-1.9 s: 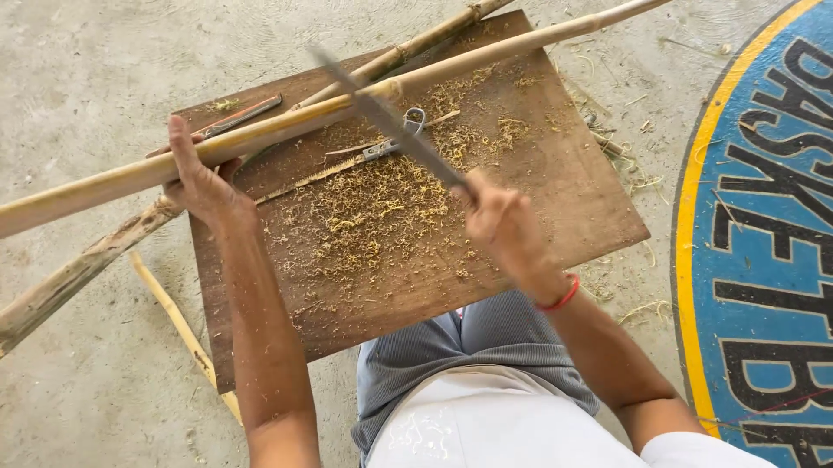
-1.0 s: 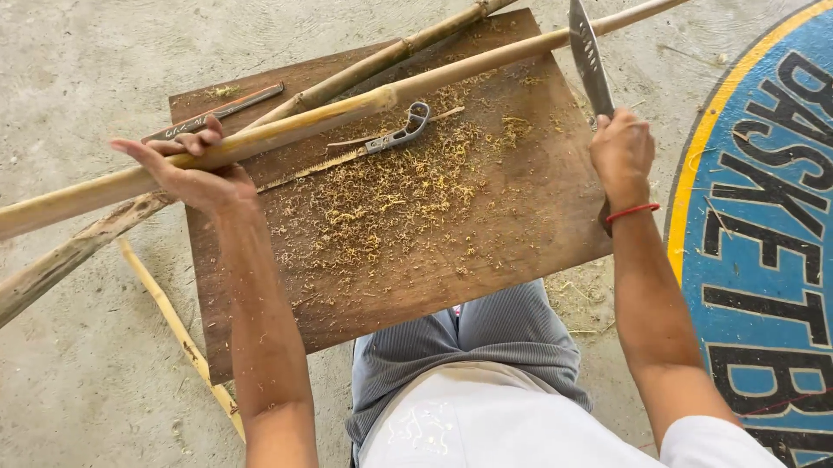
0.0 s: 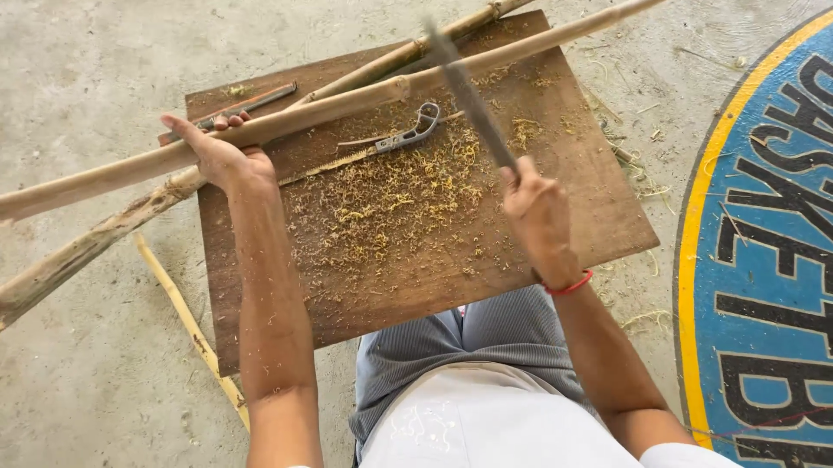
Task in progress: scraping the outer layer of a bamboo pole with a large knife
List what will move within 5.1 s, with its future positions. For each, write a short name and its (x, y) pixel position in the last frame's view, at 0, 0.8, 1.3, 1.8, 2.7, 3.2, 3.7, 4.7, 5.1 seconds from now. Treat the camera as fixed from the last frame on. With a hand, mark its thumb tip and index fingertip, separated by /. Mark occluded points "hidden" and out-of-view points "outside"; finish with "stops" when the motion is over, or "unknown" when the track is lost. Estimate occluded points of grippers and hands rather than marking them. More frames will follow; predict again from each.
pale scraped bamboo pole: (341, 105) (363, 119) (364, 135) (365, 135) (367, 143) (366, 142) (366, 134) stops
large knife with perforated blade: (496, 146) (426, 174) (427, 156) (431, 131) (422, 132) (462, 105) (441, 134) (460, 113) (433, 128)
left hand: (163, 122)/(196, 123) (167, 154)/(216, 175) (179, 174)/(223, 186) (192, 179)/(236, 192) (198, 183)/(238, 189) (202, 188)/(242, 194) (194, 182)/(238, 191) (199, 175)/(237, 186) (195, 168)/(236, 183)
right hand: (498, 173)/(506, 183) (458, 214)/(469, 193) (452, 181)/(468, 177) (461, 155)/(476, 158) (454, 147)/(466, 145) (473, 129)/(491, 143) (451, 156)/(467, 153) (478, 136)/(467, 147) (457, 147)/(445, 159)

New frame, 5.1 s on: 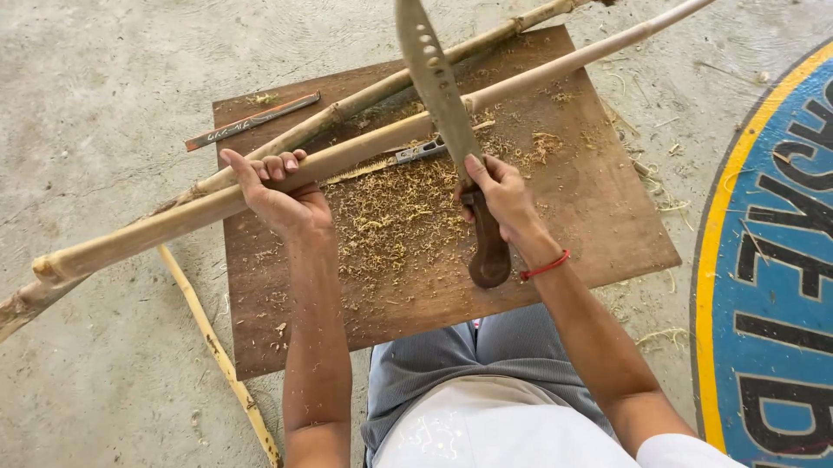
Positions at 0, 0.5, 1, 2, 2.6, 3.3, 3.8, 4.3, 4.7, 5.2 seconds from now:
pale scraped bamboo pole: (384, 138) (384, 121) (387, 119) (395, 137) (384, 145) (380, 152) (367, 142) (366, 137) (365, 135) (365, 126)
large knife with perforated blade: (456, 133) (484, 118) (440, 127) (453, 128) (644, 99) (484, 157) (534, 133) (635, 115) (476, 177) (478, 151)
left hand: (221, 163)/(259, 179) (208, 155)/(240, 159) (222, 153)/(244, 154) (220, 186)/(255, 192) (220, 197)/(238, 200) (145, 221)/(204, 233) (156, 199)/(196, 206) (191, 183)/(201, 185) (185, 182)/(193, 187) (181, 179)/(195, 184)
right hand: (479, 153)/(466, 164) (500, 139)/(487, 148) (454, 159)/(445, 170) (476, 160)/(493, 168) (664, 105)/(632, 138) (526, 182)/(526, 199) (552, 163)/(547, 171) (653, 117)/(638, 137) (524, 197)/(514, 199) (512, 184)/(498, 192)

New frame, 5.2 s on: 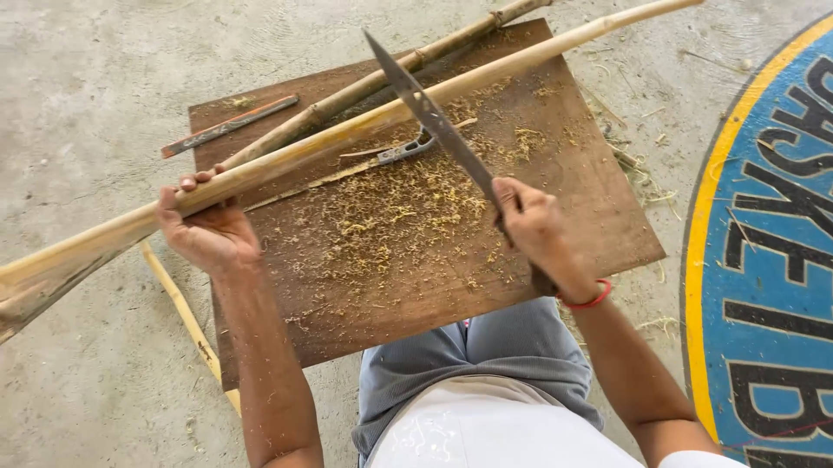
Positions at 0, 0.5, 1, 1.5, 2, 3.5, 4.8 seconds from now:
pale scraped bamboo pole: (348, 131) (357, 132) (354, 114) (359, 113) (357, 119) (341, 106) (333, 105)
large knife with perforated blade: (462, 153) (569, 80) (443, 88) (478, 86) (557, 80) (420, 105) (537, 89)
left hand: (159, 191)/(173, 196) (140, 193)/(179, 184) (104, 180)/(158, 179) (103, 173)/(156, 173) (113, 174)/(166, 177) (69, 156)/(77, 138) (119, 137)/(13, 169)
right hand: (497, 186)/(484, 195) (580, 92)/(571, 101) (467, 114)/(466, 129) (490, 112)/(488, 125) (565, 91)/(557, 106) (435, 143)/(433, 150) (544, 110)/(532, 125)

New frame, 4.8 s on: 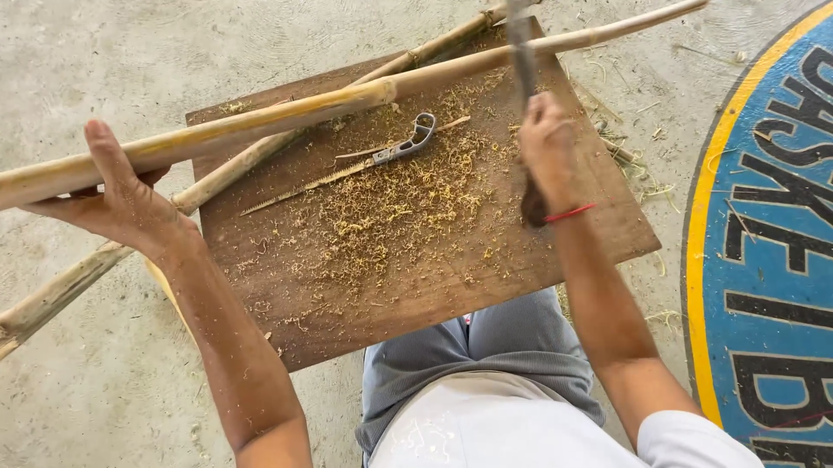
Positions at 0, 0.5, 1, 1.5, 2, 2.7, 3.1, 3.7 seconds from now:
pale scraped bamboo pole: (323, 107) (326, 112) (324, 113) (329, 113) (320, 127) (302, 132) (306, 141) (300, 134)
large knife with perforated blade: (526, 81) (534, 81) (453, 97) (387, 119) (537, 90) (547, 96) (608, 99) (584, 105)
left hand: (111, 149)/(9, 184) (115, 150)/(40, 173) (79, 158)/(92, 159) (56, 183)/(98, 164) (35, 192)/(97, 192) (4, 206)/(43, 199) (19, 213)/(64, 207) (40, 196)/(81, 192)
right hand: (533, 102)/(523, 117) (543, 102)/(535, 113) (465, 118)/(462, 133) (415, 159)/(409, 169) (540, 124)/(542, 132) (551, 124)/(555, 133) (612, 114)/(605, 132) (594, 124)/(586, 141)

